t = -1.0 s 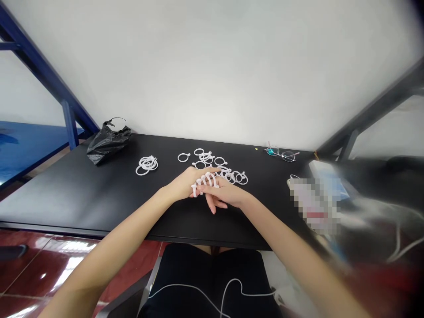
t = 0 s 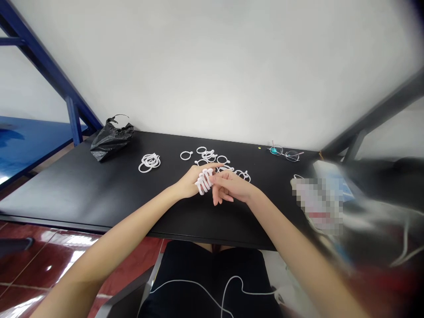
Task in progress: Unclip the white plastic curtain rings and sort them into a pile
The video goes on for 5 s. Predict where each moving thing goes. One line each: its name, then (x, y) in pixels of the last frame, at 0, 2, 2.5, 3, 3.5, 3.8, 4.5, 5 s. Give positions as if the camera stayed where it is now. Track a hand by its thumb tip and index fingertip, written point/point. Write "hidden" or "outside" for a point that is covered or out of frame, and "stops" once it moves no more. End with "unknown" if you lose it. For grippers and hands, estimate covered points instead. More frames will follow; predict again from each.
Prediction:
bunch of white curtain rings: (204, 181) (140, 158) (133, 167) stops
left hand: (213, 180)/(223, 166) (140, 158)/(128, 163) (136, 161)/(132, 157) (174, 152)/(173, 149) (202, 158)/(200, 161) (205, 169)/(204, 170) (206, 156)/(213, 162) (206, 161)/(208, 159)
right hand: (207, 178)/(212, 196) (214, 163)/(210, 169) (216, 162)/(212, 168) (222, 158)/(219, 164) (218, 166)/(217, 166) (212, 176)/(207, 176) (213, 169)/(209, 168) (218, 185)/(217, 186)

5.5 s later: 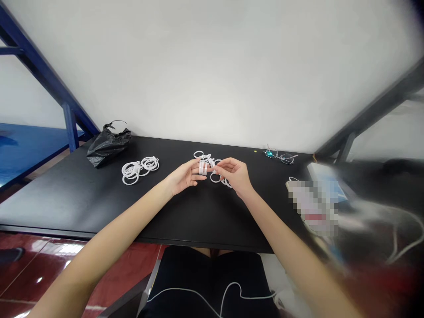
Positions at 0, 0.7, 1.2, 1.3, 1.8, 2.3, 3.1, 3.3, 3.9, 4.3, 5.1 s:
bunch of white curtain rings: (203, 166) (206, 168) (197, 166) (197, 166) (199, 168) (199, 164) (205, 170) (203, 167) (210, 173) (212, 173) (209, 179)
left hand: (200, 158)/(209, 165) (214, 173)/(215, 175) (198, 158)/(205, 162) (200, 160)/(205, 162) (203, 164)/(206, 167) (198, 155)/(206, 164) (212, 172)/(213, 173) (212, 171)/(211, 172) (220, 189)/(216, 189) (221, 190)/(221, 190) (218, 191)/(222, 197)
right hand: (213, 167)/(218, 167) (215, 169)/(215, 169) (211, 174)/(213, 172) (215, 167)/(218, 165) (207, 181)/(206, 180) (214, 166)/(217, 170) (209, 173)/(210, 170) (208, 172)/(210, 171) (204, 176)/(206, 177) (204, 178)/(201, 170) (203, 174)/(198, 173)

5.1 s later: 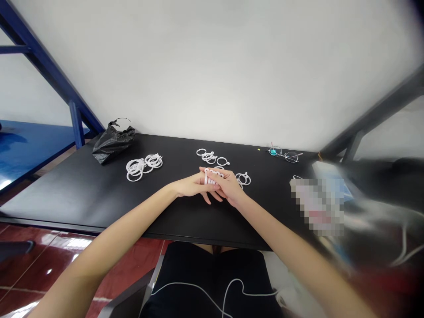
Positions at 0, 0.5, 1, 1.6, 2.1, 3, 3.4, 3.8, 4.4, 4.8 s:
bunch of white curtain rings: (213, 177) (205, 182) (210, 174) (210, 177) (205, 180) (202, 179) (202, 171) (148, 144) (148, 148) (149, 150)
left hand: (222, 188)/(225, 194) (200, 193)/(207, 204) (213, 184)/(209, 173) (211, 179)/(219, 166) (211, 183)/(220, 166) (208, 177)/(211, 177) (200, 173)/(201, 174) (147, 143)/(142, 148) (155, 152)/(150, 150) (205, 152)/(202, 150)
right hand: (207, 172)/(201, 171) (210, 192)/(204, 176) (207, 188)/(208, 179) (203, 184)/(203, 182) (206, 172)/(199, 182) (196, 194)/(196, 195) (200, 185)/(201, 176) (212, 167)/(212, 166) (220, 162)/(220, 162) (232, 158)/(231, 157)

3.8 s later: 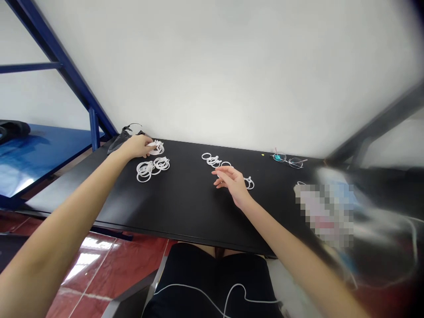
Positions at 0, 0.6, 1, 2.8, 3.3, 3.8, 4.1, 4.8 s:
bunch of white curtain rings: (212, 160) (212, 160) (213, 161) (203, 162) (204, 163) (202, 161) (202, 163) (207, 165)
left hand: (156, 147)/(151, 151) (163, 155)/(158, 153) (209, 156)/(207, 155) (205, 154)/(204, 153) (205, 154)/(205, 154) (204, 154)/(204, 151) (201, 154)/(204, 153) (211, 156)/(212, 155)
right hand: (216, 170)/(216, 170) (224, 166)/(223, 166) (235, 162)/(234, 162) unknown

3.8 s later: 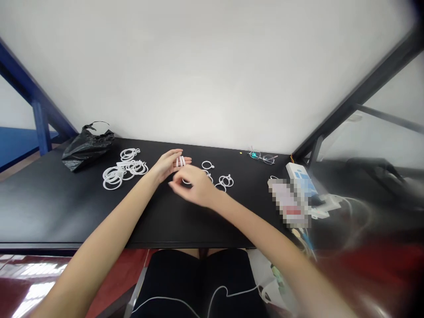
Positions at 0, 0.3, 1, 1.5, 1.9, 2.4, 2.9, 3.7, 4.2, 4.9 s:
bunch of white curtain rings: (180, 162) (180, 163) (185, 165) (186, 166) (190, 165) (202, 166) (201, 167) (197, 169) (192, 174) (192, 175)
left hand: (183, 154)/(183, 151) (180, 154)/(184, 153) (191, 156)/(192, 155) (190, 155)/(193, 157) (192, 156)/(197, 157) (211, 182)/(210, 186) (211, 177)/(211, 187) (199, 171)/(194, 166) (192, 174)/(200, 172) (194, 175)/(202, 168)
right hand: (179, 181)/(179, 184) (190, 185)/(187, 187) (197, 173)/(199, 171) (202, 167)/(202, 169) (201, 165)/(202, 168) (201, 164)/(194, 166) (199, 165)/(196, 166) (194, 177)/(196, 173) (194, 172)/(185, 179) (189, 178)/(184, 186)

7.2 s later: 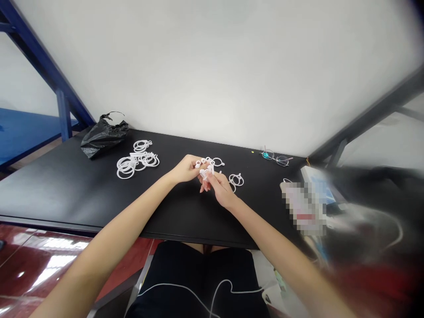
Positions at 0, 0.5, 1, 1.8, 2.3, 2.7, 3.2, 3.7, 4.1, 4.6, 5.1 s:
bunch of white curtain rings: (205, 168) (190, 153) (167, 152) stops
bunch of white curtain rings: (235, 181) (235, 181) (235, 181) (235, 181) (232, 178) (229, 183) (230, 175) (215, 172) (212, 170) (198, 167) (206, 154)
left hand: (211, 165)/(207, 173) (189, 153)/(186, 163) (166, 151)/(162, 156) (213, 171)/(215, 162) (210, 174)/(212, 170) (205, 172)/(201, 173) (210, 163)/(205, 157) (217, 166)/(213, 164) (215, 170)/(212, 161) (216, 168)/(214, 163) (215, 158)/(225, 164)
right hand: (209, 171)/(208, 188) (218, 158)/(214, 160) (223, 156)/(217, 159) (233, 165)/(235, 165) (233, 177)/(234, 176) (230, 187)/(227, 181) (228, 173)/(228, 174) (213, 170)/(215, 167) (212, 171)/(215, 166) (212, 167)/(215, 164) (225, 157)/(212, 165)

